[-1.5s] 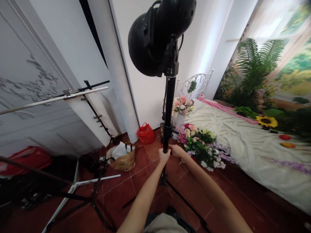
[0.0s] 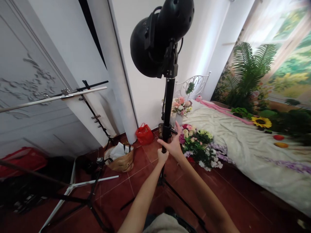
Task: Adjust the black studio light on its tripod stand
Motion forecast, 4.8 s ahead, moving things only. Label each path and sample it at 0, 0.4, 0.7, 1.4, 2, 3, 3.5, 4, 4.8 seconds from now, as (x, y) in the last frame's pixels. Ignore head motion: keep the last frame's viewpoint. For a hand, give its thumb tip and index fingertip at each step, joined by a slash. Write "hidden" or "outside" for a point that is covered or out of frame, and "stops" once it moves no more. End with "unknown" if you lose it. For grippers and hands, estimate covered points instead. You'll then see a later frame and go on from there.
black dome studio light on tripod stand: (160, 39) (153, 28) (147, 20) (159, 96) (157, 96) stops
left hand: (169, 150)/(168, 153) (169, 152)/(168, 152) (168, 152)/(167, 151) (169, 155)/(168, 153) stops
right hand: (161, 140)/(175, 126) (163, 124)/(169, 119) (163, 120)/(167, 114) (161, 148)/(163, 145) (168, 161)/(170, 151) (170, 152)/(169, 146) (169, 151)/(168, 145) unknown

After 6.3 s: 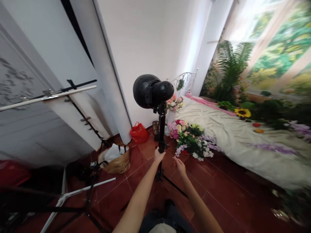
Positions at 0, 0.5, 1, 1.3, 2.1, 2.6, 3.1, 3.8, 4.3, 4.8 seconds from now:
right hand: (175, 158)/(174, 159) (266, 218)/(261, 217) unknown

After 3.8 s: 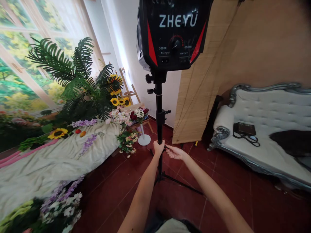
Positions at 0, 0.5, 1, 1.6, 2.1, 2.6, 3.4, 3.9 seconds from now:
black and red ZHEYU light on tripod stand: (173, 34) (175, 37) (175, 36) (165, 70) (167, 93) (166, 97) stops
right hand: (165, 145)/(167, 150) (170, 142)/(168, 153) (163, 131)/(170, 116) (154, 126)/(158, 117) (155, 133)/(162, 126) (162, 143)/(165, 134) (167, 142)/(166, 145) (167, 148)/(167, 147)

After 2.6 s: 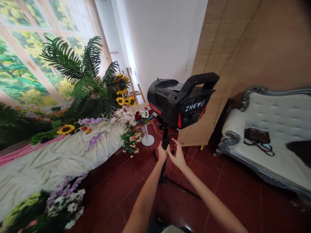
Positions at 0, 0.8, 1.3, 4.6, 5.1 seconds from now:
right hand: (169, 150)/(173, 140) (174, 148)/(172, 151) (174, 154)/(173, 153) outside unknown

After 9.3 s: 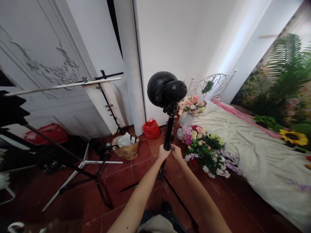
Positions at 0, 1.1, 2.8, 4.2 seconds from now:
black dome studio light on tripod stand: (166, 90) (164, 90) (158, 94) (173, 6)

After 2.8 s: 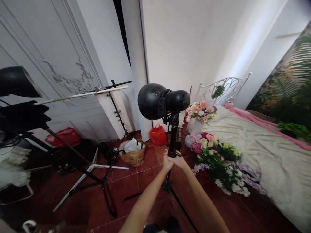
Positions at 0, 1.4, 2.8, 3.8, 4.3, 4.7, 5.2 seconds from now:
black dome studio light on tripod stand: (162, 102) (172, 22) (173, 26) (170, 27) (169, 26) (165, 31) (165, 35)
left hand: (177, 157)/(176, 155) (175, 155)/(174, 158) (175, 158)/(174, 161) stops
right hand: (168, 156)/(167, 154) (166, 127)/(168, 128) (174, 151)/(173, 145) (179, 162)/(176, 158) (178, 157)/(178, 157) (177, 155)/(176, 154) (179, 158)/(175, 156)

